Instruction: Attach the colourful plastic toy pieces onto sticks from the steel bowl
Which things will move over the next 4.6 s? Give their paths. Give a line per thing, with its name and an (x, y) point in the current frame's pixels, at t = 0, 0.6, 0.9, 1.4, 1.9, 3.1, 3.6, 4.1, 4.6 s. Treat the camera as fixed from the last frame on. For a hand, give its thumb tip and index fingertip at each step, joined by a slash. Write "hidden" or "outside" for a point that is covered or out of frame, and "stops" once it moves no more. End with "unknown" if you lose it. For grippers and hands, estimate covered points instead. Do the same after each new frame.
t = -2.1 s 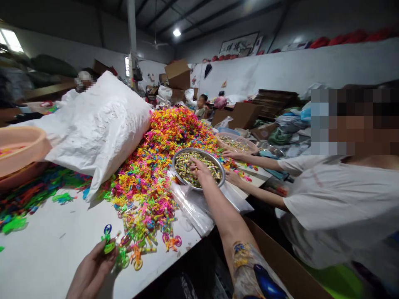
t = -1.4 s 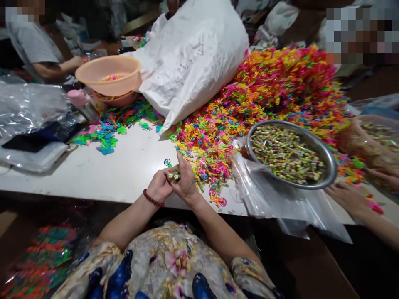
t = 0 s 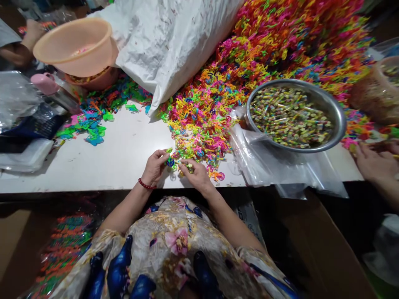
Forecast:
bunch of small candy sticks: (188, 167) (186, 167) (188, 167) (187, 171) (221, 146) (192, 161) (198, 167) (195, 170) (190, 168)
right hand: (180, 165)/(179, 162) (176, 165)/(175, 162) (177, 165)/(176, 165) (176, 169)/(175, 169) (214, 142)/(215, 136) (182, 159)/(181, 159) (190, 158)/(192, 157) (192, 155)/(188, 158) (184, 162)/(185, 162)

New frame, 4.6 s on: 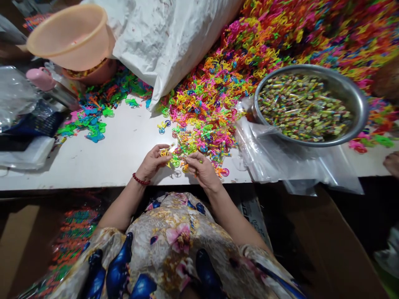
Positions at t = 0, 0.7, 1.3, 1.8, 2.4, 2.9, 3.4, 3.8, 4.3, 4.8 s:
bunch of small candy sticks: (193, 164) (186, 169) (185, 172) (186, 173) (187, 174) (184, 180) (196, 169) (204, 160) (193, 166) (191, 166)
yellow toy bicycle with green wheel: (166, 154) (169, 164) (171, 168) (172, 169) (173, 169) (174, 172) (224, 120) hidden hidden hidden
yellow toy bicycle with blue wheel: (164, 126) (164, 126) (164, 126) (164, 126) (164, 126) (164, 126) (166, 122) (160, 127) (165, 140) (170, 157)
left hand: (172, 157)/(170, 147) (166, 147)/(167, 155) (171, 149)/(170, 158) (172, 151)/(172, 160) (171, 151)/(172, 159) (175, 152)/(174, 158) (168, 125)/(166, 127) (166, 130)/(160, 129) (164, 143)/(164, 141) (168, 152)/(166, 154)
right hand: (186, 159)/(187, 158) (173, 167)/(173, 165) (173, 171)/(172, 167) (174, 173)/(173, 168) (175, 172)/(174, 170) (176, 178)/(171, 175) (220, 140)/(224, 124) (198, 158)/(197, 156) (184, 163)/(180, 159) (184, 163)/(182, 159)

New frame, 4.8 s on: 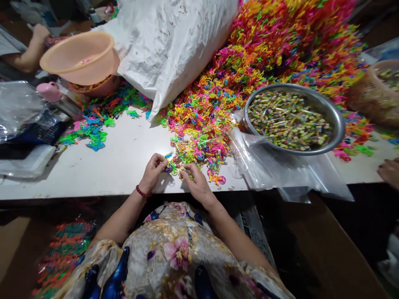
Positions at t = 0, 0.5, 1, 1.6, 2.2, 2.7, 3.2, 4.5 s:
bunch of small candy sticks: (189, 174) (190, 176) (191, 178) (187, 184) (191, 175) (193, 168) (189, 168) (192, 177)
yellow toy bicycle with blue wheel: (168, 164) (176, 171) (178, 175) (178, 175) (237, 139) stops
green and orange toy bicycle: hidden hidden hidden hidden hidden (165, 143) (174, 165) (181, 171)
left hand: (167, 160)/(164, 161) (175, 161)/(172, 164) (177, 161)/(175, 166) (181, 160)/(177, 167) (181, 139)/(174, 138) (168, 135)/(163, 139) (176, 152)/(173, 159) (182, 156)/(177, 164)
right hand: (181, 171)/(180, 167) (181, 171)/(178, 174) (182, 172)/(180, 177) (180, 179)/(176, 179) (197, 165)/(194, 159) (188, 164)/(183, 164) (185, 165)/(186, 164) (185, 174)/(182, 169)

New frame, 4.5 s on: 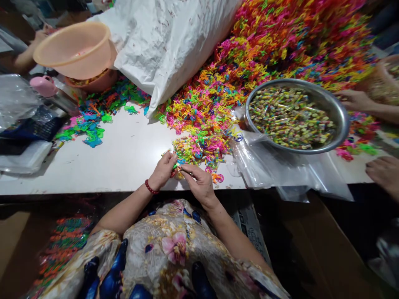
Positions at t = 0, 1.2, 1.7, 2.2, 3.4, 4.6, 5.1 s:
pink toy bicycle: hidden (177, 127) (170, 127) (166, 129) (166, 163) (173, 165) (173, 166)
bunch of small candy sticks: hidden hidden hidden (277, 122) (191, 162) (192, 171) (189, 173)
left hand: (179, 153)/(174, 161) (180, 129)/(176, 129) (172, 128)/(168, 129) (167, 132)/(161, 130) (167, 154)/(165, 156) (172, 153)/(170, 157) (172, 153)/(168, 158)
right hand: (182, 171)/(178, 166) (262, 127)/(273, 124) (268, 123)/(268, 120) (275, 112)/(279, 111) (177, 163)/(180, 160) (178, 166)/(178, 164) (176, 169)/(174, 166)

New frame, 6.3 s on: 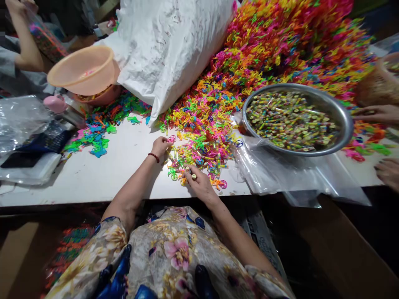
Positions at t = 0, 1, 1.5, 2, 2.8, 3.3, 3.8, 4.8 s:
bunch of small candy sticks: (193, 175) (186, 181) (193, 175) (195, 176) (192, 183) (224, 158) (192, 178) (183, 175)
pink toy bicycle with yellow wheel: (170, 140) (166, 144) (166, 155) (175, 173) (177, 175) (217, 142) (235, 141) (235, 141)
lime green toy bicycle: hidden hidden hidden hidden hidden hidden (162, 134) (166, 167)
left hand: (172, 144)/(167, 142) (162, 142)/(160, 141) (167, 146)/(166, 152) (176, 157)/(174, 164) (178, 158)/(175, 167) (166, 130)/(165, 134) (166, 135)/(161, 134) (169, 158)/(167, 161)
right hand: (184, 171)/(181, 166) (178, 178)/(174, 172) (183, 171)/(180, 167) (182, 169)/(180, 170) (180, 175)/(176, 174) (216, 148)/(222, 137) (185, 175)/(183, 173) (179, 172)/(174, 167)

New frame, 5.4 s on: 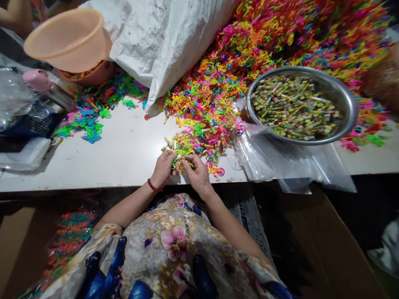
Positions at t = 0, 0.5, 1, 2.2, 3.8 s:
bunch of small candy sticks: (190, 164) (188, 167) hidden (198, 158) (180, 168)
left hand: (180, 151)/(177, 156) (177, 149)/(175, 158) (172, 124)/(167, 129) (167, 111)/(163, 113) (178, 152)/(176, 151)
right hand: (183, 161)/(182, 159) (180, 164)/(177, 162) (216, 132)/(220, 124) (197, 158)/(192, 150) (174, 169)/(178, 170)

